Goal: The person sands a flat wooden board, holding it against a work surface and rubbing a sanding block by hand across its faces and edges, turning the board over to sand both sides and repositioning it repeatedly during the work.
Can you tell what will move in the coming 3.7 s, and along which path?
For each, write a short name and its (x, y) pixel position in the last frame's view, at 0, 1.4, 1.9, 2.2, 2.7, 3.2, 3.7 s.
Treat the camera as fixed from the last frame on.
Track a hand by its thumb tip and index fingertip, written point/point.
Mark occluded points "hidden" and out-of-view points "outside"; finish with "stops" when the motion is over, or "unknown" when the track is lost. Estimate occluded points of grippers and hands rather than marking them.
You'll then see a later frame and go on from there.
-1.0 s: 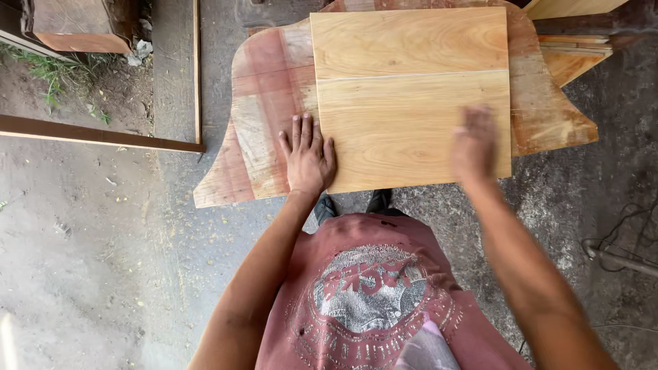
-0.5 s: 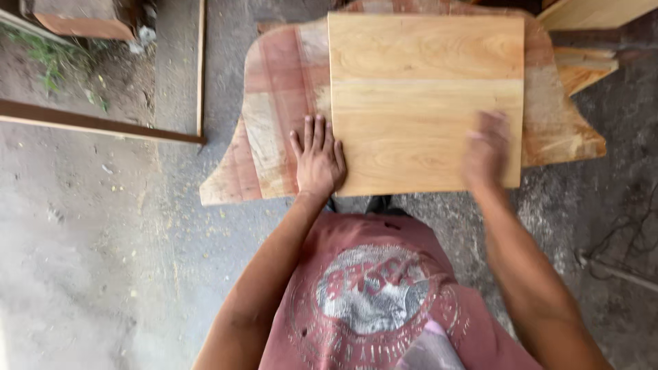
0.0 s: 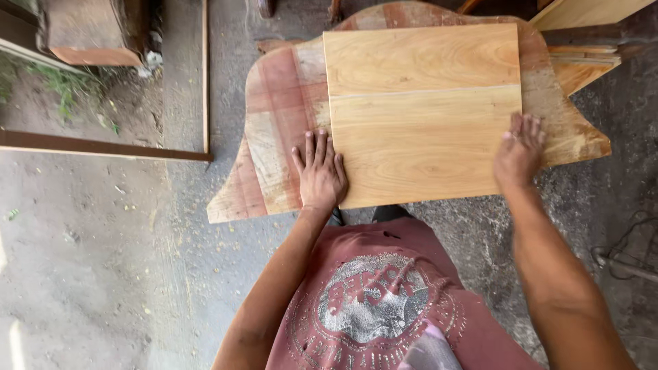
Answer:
small sanding pad: (522, 139) (392, 86) (341, 85) (362, 77) (330, 55) (334, 73) (359, 84)
left hand: (339, 155)/(328, 135) (335, 123)/(300, 114) (339, 124)/(304, 115) (340, 123)/(305, 115) (341, 120)/(305, 111) (339, 121)/(304, 113) (337, 125)/(302, 115)
right hand: (495, 121)/(497, 101) (381, 97)/(364, 81) (338, 102)/(321, 84) (346, 86)/(332, 67) (320, 72)/(307, 53) (328, 82)/(312, 64) (355, 97)/(344, 81)

